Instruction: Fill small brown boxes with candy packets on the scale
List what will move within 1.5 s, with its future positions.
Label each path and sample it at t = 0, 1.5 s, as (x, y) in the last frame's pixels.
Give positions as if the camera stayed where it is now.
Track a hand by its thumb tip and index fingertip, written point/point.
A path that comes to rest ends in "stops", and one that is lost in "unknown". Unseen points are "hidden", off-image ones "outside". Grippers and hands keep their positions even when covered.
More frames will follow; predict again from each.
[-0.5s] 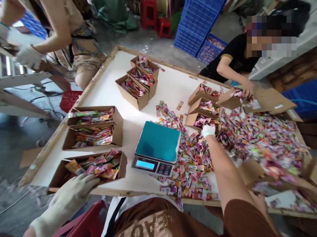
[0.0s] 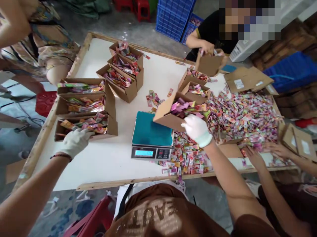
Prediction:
small brown box of candy packets: (85, 127) (89, 137)
small brown box of candy packets: (181, 113) (162, 132)
left hand: (90, 136)/(91, 138) (145, 139)/(141, 129)
right hand: (182, 123)/(184, 124) (187, 136)/(185, 129)

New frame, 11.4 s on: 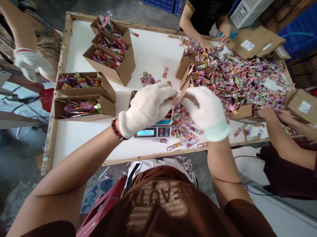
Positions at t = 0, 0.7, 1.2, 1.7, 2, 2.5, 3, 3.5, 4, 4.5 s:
small brown box of candy packets: (139, 102) (139, 102) (139, 102) (139, 102) (139, 102) (138, 104) (87, 120) (84, 104) stops
small brown box of candy packets: (197, 80) (197, 80) (197, 80) (197, 80) (197, 80) (196, 84) (192, 83) (155, 102) stops
left hand: (170, 98)/(171, 95) (143, 110)/(142, 109) (135, 107)/(135, 107) (135, 105)/(136, 107) (141, 111)/(142, 110) (138, 124)/(143, 125) (93, 132)/(96, 135) (107, 122)/(105, 120) (119, 125)/(118, 121) (136, 104)/(136, 103)
right hand: (184, 98)/(182, 93) (158, 108)/(158, 105) (185, 103)/(182, 98) (152, 105)/(155, 105) (158, 102)/(158, 106) (204, 95)/(203, 94) (197, 95)/(199, 97) (182, 110)/(185, 102) unknown

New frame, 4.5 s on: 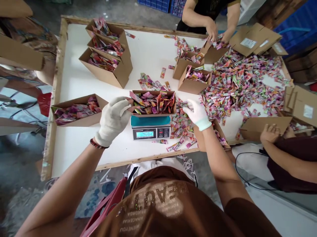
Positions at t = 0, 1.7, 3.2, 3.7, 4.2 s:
small brown box of candy packets: (153, 103) (152, 104) (92, 138) (83, 143) (90, 136)
small brown box of candy packets: (212, 137) (209, 133) (145, 105) stops
handful of candy packets: hidden hidden hidden (174, 116) (150, 88)
left hand: (133, 108)/(133, 106) (160, 112)/(159, 107) (81, 142)/(82, 139) (128, 105)/(126, 95) (101, 144)/(102, 145)
right hand: (180, 107)/(183, 102) (210, 136)/(208, 135) unknown

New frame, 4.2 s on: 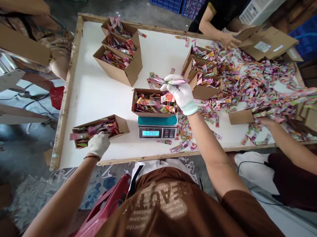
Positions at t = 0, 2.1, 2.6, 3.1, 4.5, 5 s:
small brown box of candy packets: (101, 130) (88, 81) stops
small brown box of candy packets: (154, 103) (154, 103) (137, 112) (93, 120) (89, 106) (89, 106)
small brown box of candy packets: (206, 86) (206, 86) (204, 78) (196, 75) (159, 105) (159, 105)
left hand: (110, 138)/(110, 139) (144, 98)/(145, 101) (136, 121)/(142, 123) (99, 130)/(102, 129) (141, 97)/(143, 96) (188, 90)/(188, 91)

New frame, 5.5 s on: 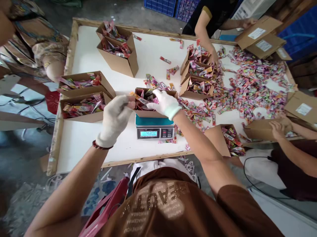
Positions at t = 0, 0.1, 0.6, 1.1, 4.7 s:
left hand: (134, 104)/(136, 101) (123, 114)/(124, 111) (114, 125)/(116, 122) (127, 108)/(129, 108) (132, 158)/(132, 155)
right hand: (149, 105)/(153, 95) (142, 104)/(146, 99) (208, 107)/(208, 107) (168, 99)/(159, 95) unknown

